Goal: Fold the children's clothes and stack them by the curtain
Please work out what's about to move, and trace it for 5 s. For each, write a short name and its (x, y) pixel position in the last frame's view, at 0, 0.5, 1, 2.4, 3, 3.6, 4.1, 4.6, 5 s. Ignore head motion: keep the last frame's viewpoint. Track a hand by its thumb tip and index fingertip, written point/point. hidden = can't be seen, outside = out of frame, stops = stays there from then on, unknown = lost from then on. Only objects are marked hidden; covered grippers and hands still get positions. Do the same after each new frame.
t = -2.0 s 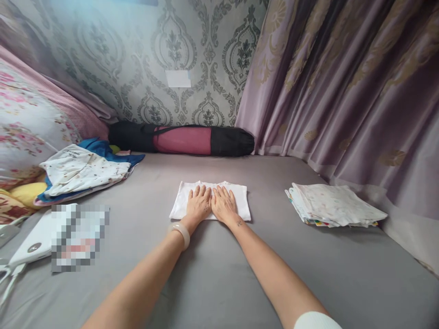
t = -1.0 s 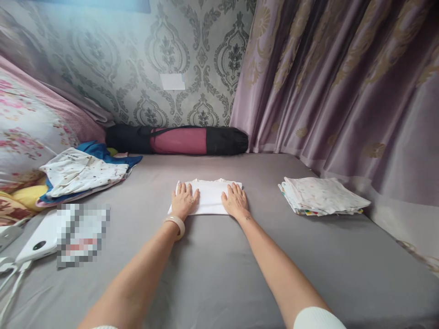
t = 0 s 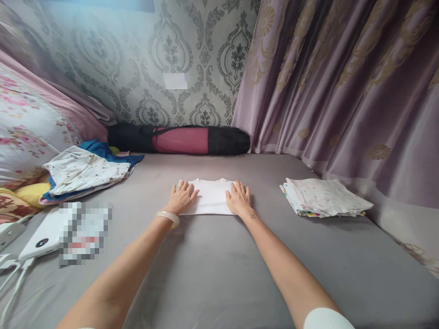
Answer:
left hand: (197, 193)/(194, 189) (199, 193)/(195, 186) (207, 194)/(203, 186) (188, 197)/(188, 192) (175, 197)/(178, 195) (169, 193)/(173, 192) (170, 193)/(173, 190) (185, 197)/(188, 188) (188, 201)/(192, 192)

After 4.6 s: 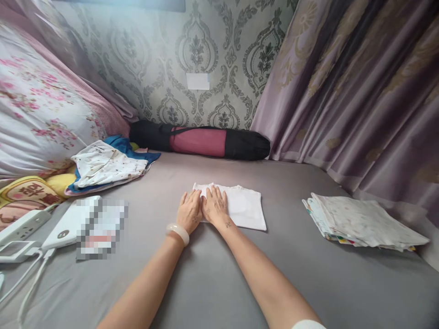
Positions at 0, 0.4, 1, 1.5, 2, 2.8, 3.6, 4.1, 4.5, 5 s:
plain white folded child's shirt: (227, 206) (227, 206) (227, 206) (227, 206) (227, 206) (227, 206) (224, 206) (225, 203) (228, 193) (231, 195)
left hand: (199, 203)/(203, 193) (202, 207)/(206, 198) (211, 208)/(208, 196) (211, 208)/(208, 197) (211, 208)/(207, 197) (205, 190)/(207, 191) (204, 190)/(205, 187) (200, 184)/(202, 183) (201, 172)/(202, 171) (197, 187)/(202, 188)
right hand: (203, 197)/(206, 189) (206, 198)/(209, 190) (220, 201)/(224, 192) (223, 202)/(228, 193) (234, 203)/(238, 195) (249, 195)/(246, 198) (249, 196)/(247, 193) (254, 193)/(251, 189) (261, 183)/(258, 179) (268, 200)/(260, 197)

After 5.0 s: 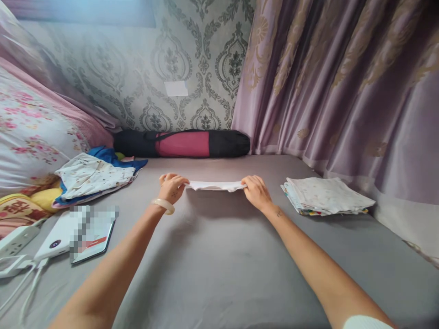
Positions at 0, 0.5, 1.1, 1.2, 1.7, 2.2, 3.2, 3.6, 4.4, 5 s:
plain white folded child's shirt: (215, 186) (213, 197) stops
left hand: (183, 183)/(189, 184) (180, 209)/(187, 210) (205, 193)/(205, 186) (207, 193)/(207, 185) (212, 192)/(213, 186) (209, 190)/(209, 185) (203, 186)/(196, 184) (202, 186)/(194, 184) (199, 192)/(195, 185) (206, 192)/(202, 186)
right hand: (248, 186)/(241, 185) (249, 209)/(237, 207) (217, 193)/(216, 187) (215, 192)/(215, 185) (214, 192)/(213, 185) (214, 191)/(212, 184) (225, 188)/(229, 183) (228, 188)/(236, 183) (229, 191)/(235, 184) unknown

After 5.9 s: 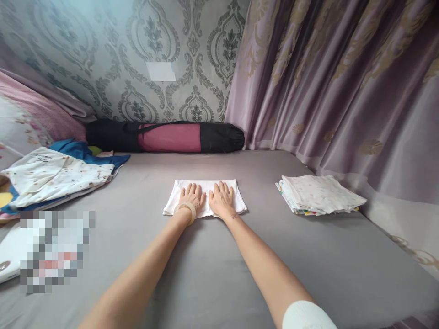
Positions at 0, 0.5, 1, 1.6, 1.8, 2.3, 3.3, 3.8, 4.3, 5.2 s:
left hand: (204, 194)/(200, 187) (45, 114)/(89, 100) (199, 190)/(200, 184) (192, 190)/(189, 182) (179, 187)/(176, 181) (166, 192)/(168, 186) (162, 195)/(164, 190) (173, 193)/(175, 188) (187, 195)/(189, 194) (191, 195)/(193, 196)
right hand: (211, 191)/(215, 184) (211, 188)/(209, 183) (205, 191)/(205, 184) (198, 192)/(199, 184) (190, 193)/(193, 184) (186, 192)/(189, 184) (173, 191)/(177, 182) (183, 191)/(185, 183) (194, 194)/(195, 185) (211, 192)/(212, 185)

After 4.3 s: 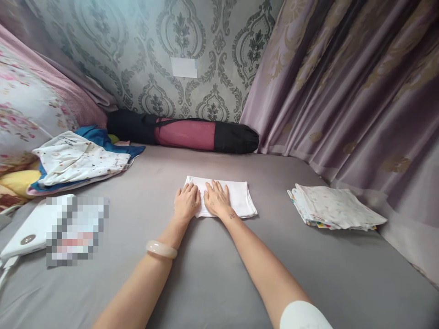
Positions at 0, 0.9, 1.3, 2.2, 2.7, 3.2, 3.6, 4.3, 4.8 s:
plain white folded child's shirt: (217, 197) (217, 197) (217, 197) (215, 200) (217, 202) (255, 196) (310, 194) (349, 198) (340, 202)
right hand: (206, 192)/(206, 183) (223, 192)/(223, 185) (230, 194)/(233, 186) (249, 200)/(248, 198) (251, 201)/(249, 198) (290, 196)/(286, 197) (352, 191)/(346, 193) (402, 188)/(393, 189) (387, 200)/(383, 199)

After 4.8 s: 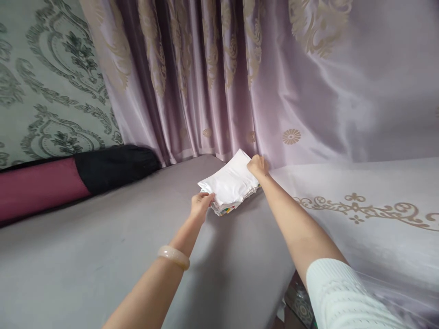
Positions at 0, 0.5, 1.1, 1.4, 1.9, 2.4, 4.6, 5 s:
left hand: (217, 192)/(212, 194) (223, 197)/(214, 190) (218, 204)/(207, 194) (182, 208)/(177, 206) (6, 211)/(3, 209) (19, 252)/(35, 247) unknown
right hand: (252, 163)/(251, 163) (245, 170)/(247, 169) (235, 173)/(239, 171) (222, 182)/(228, 174) outside unknown

